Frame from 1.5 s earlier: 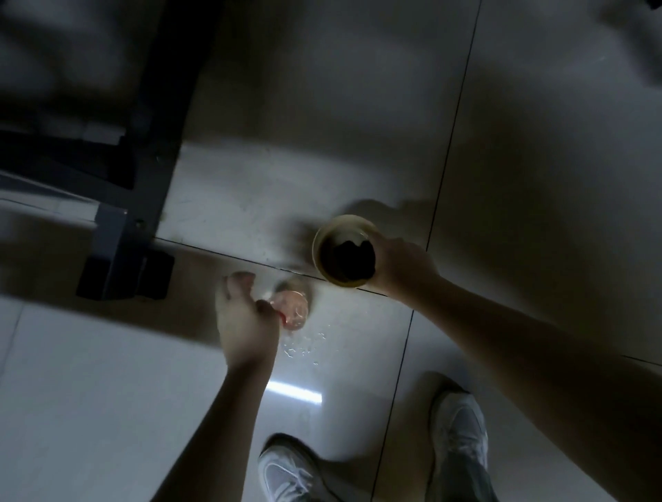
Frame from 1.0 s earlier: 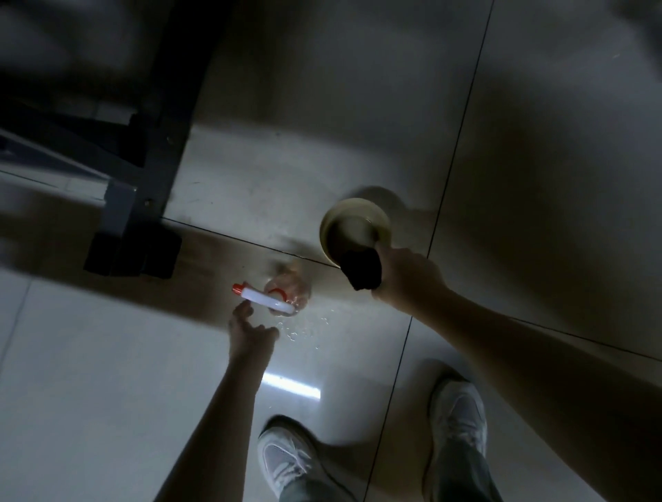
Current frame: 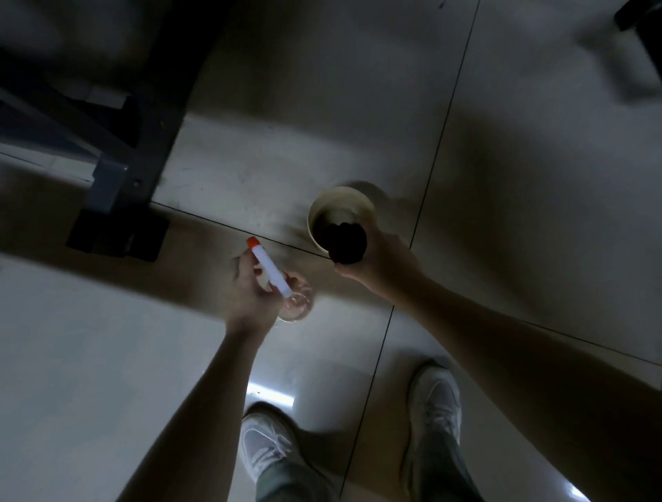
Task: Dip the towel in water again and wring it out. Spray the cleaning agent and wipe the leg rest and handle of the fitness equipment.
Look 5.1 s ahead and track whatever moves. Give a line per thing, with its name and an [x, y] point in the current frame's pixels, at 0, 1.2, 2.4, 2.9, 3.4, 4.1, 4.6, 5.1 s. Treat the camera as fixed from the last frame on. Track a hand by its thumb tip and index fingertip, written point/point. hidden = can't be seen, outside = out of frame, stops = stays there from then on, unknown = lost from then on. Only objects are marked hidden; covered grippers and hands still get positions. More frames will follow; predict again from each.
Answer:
pink spray bottle with white and red trigger: [289, 293] outside hidden hidden hidden hidden hidden hidden
dark brown towel: [345, 242] [134, 340] hidden hidden hidden hidden hidden hidden
left hand: [290, 284]/[257, 249] outside unknown
right hand: [332, 263]/[351, 219] [73, 432]/[148, 283] unknown

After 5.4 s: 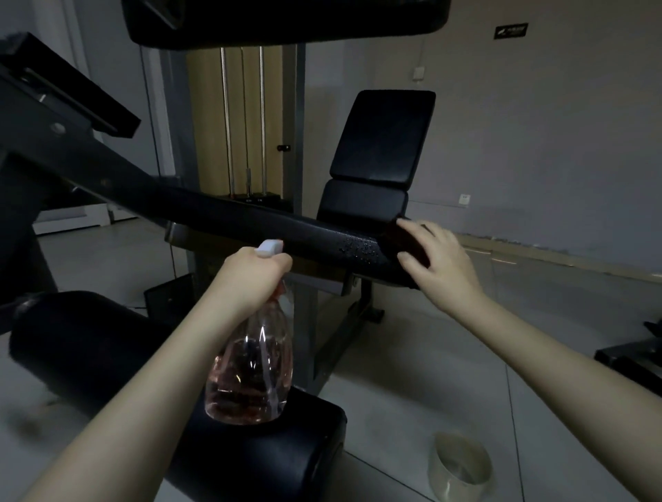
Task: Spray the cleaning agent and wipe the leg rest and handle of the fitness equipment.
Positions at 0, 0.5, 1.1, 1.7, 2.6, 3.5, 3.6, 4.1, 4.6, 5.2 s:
pink spray bottle with white and red trigger: [252, 347] [254, 353] [253, 355] [238, 339] [169, 315] [151, 321] [126, 310] [110, 301] [106, 303] [113, 305]
dark brown towel: [407, 242] [339, 239] [304, 224] [302, 227] [282, 222] [228, 211] [219, 206] [163, 188] [165, 203] [164, 263]
left hand: [292, 261]/[292, 269] [291, 261]/[293, 250] [279, 257]/[282, 266] [266, 254]/[267, 265] [167, 235]/[178, 223] [134, 237]/[141, 223] [125, 225]/[139, 213] [119, 220]/[120, 218] [106, 222]/[108, 222] [114, 229]/[124, 232]
right hand: [401, 249]/[398, 216] [338, 273]/[325, 235] [306, 262]/[285, 216] [301, 271]/[290, 220] [282, 259]/[270, 215] [245, 255]/[225, 214] [233, 248]/[213, 209] [167, 216]/[150, 190] [174, 241]/[162, 223] [148, 317]/[147, 306]

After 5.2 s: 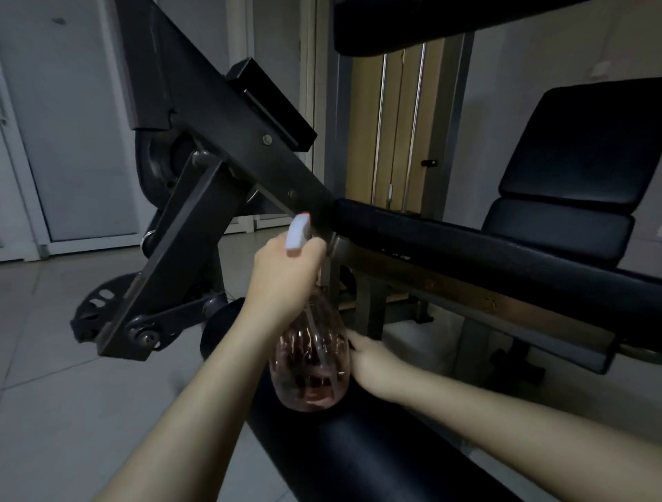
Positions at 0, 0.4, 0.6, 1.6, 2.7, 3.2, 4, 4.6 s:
pink spray bottle with white and red trigger: [308, 333] [245, 380] [181, 465] outside outside outside outside outside
dark brown towel: [339, 284] [337, 340] [335, 342] [341, 338] [365, 399] [333, 401] [393, 483] outside
left hand: [320, 245]/[324, 249] [257, 274]/[267, 279] [242, 333]/[253, 329] [197, 397]/[208, 392] outside outside outside outside
right hand: [326, 346]/[320, 330] [325, 339]/[319, 335] [323, 339]/[317, 333] [330, 338]/[336, 320] [349, 404]/[346, 382] [319, 421]/[314, 367] outside/[314, 501] outside/[371, 478]

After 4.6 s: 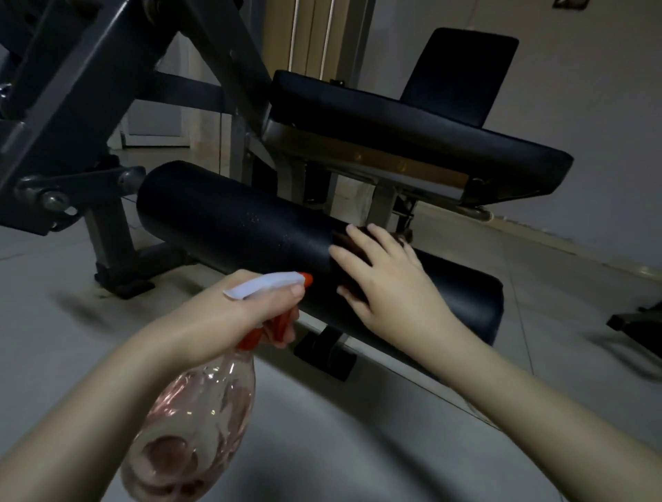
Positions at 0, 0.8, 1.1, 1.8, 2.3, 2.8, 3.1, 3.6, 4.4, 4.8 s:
pink spray bottle with white and red trigger: [204, 402] [190, 386] [166, 377] [146, 371] [120, 370] [117, 374] [89, 372] [86, 374] [71, 388] [83, 390]
dark brown towel: [360, 259] [310, 236] [336, 258] [278, 230] [228, 218] [210, 209] [174, 177] [159, 177] [183, 204] [198, 215]
left hand: [320, 295]/[313, 303] [294, 255]/[287, 275] [245, 239]/[243, 276] [187, 235]/[193, 277] [152, 231]/[167, 267] [145, 245]/[156, 280] [119, 259]/[133, 286] [116, 251]/[124, 288] [103, 251]/[117, 291] [122, 248]/[133, 289]
right hand: [345, 293]/[338, 248] [304, 258]/[293, 216] [346, 310]/[324, 266] [270, 261]/[250, 219] [229, 245]/[207, 194] [186, 234]/[189, 184] [155, 190]/[146, 155] [141, 173]/[132, 150] [192, 230]/[165, 190] [201, 241]/[178, 196]

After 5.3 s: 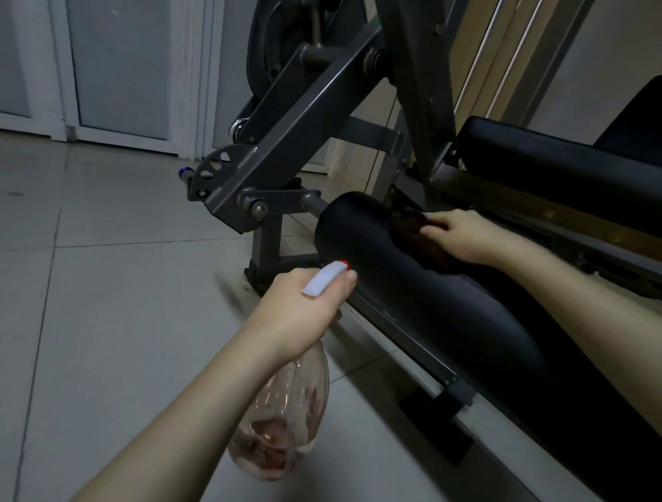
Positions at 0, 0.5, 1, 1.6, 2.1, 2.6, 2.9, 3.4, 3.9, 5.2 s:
pink spray bottle with white and red trigger: [287, 388] [308, 370] [308, 418] [298, 431] [271, 426] [284, 416] [295, 413] [285, 413] [273, 407] [266, 419]
dark brown towel: [422, 238] [470, 245] [468, 247] [410, 249] [439, 239] [424, 271] [392, 237] [363, 220] [353, 234] [344, 224]
left hand: [350, 265]/[346, 303] [345, 248]/[346, 285] [410, 294]/[383, 346] [411, 308]/[379, 332] [369, 294]/[352, 343] [373, 294]/[358, 335] [385, 296]/[373, 333] [370, 304]/[358, 338] [355, 295]/[345, 331] [354, 297]/[347, 330]
right hand: [419, 227]/[415, 212] [468, 242]/[455, 244] [468, 239]/[459, 241] [409, 234]/[409, 217] [439, 231]/[439, 220] [427, 261]/[428, 225] [381, 245]/[399, 204] [359, 222]/[367, 189] [358, 232]/[358, 204] [349, 259]/[330, 237]

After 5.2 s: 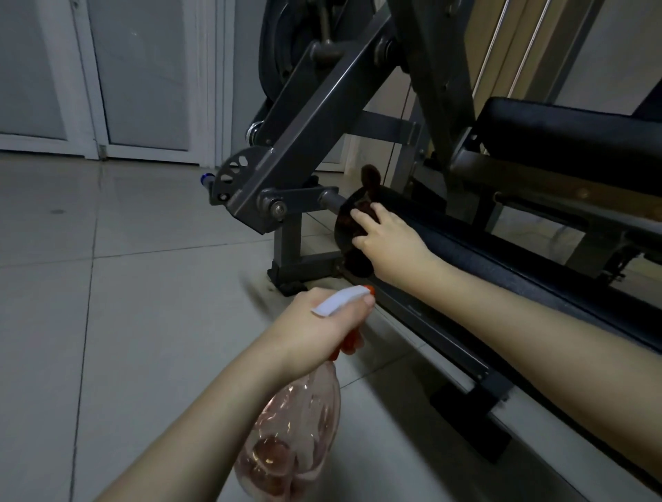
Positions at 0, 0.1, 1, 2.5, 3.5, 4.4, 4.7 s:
pink spray bottle with white and red trigger: [296, 412] [297, 410] [321, 421] [364, 430] outside outside outside
dark brown towel: [363, 217] [376, 218] [474, 231] [496, 275] [648, 315] outside outside
left hand: [377, 289]/[372, 322] [374, 288]/[368, 328] [417, 291]/[403, 331] [466, 313]/[447, 348] [637, 469]/[543, 481] [580, 439]/[500, 447] [567, 420]/[490, 430]
right hand: [370, 253]/[349, 232] [382, 256]/[361, 230] [485, 232]/[469, 219] [500, 281]/[497, 233] [661, 312]/[636, 288] outside outside

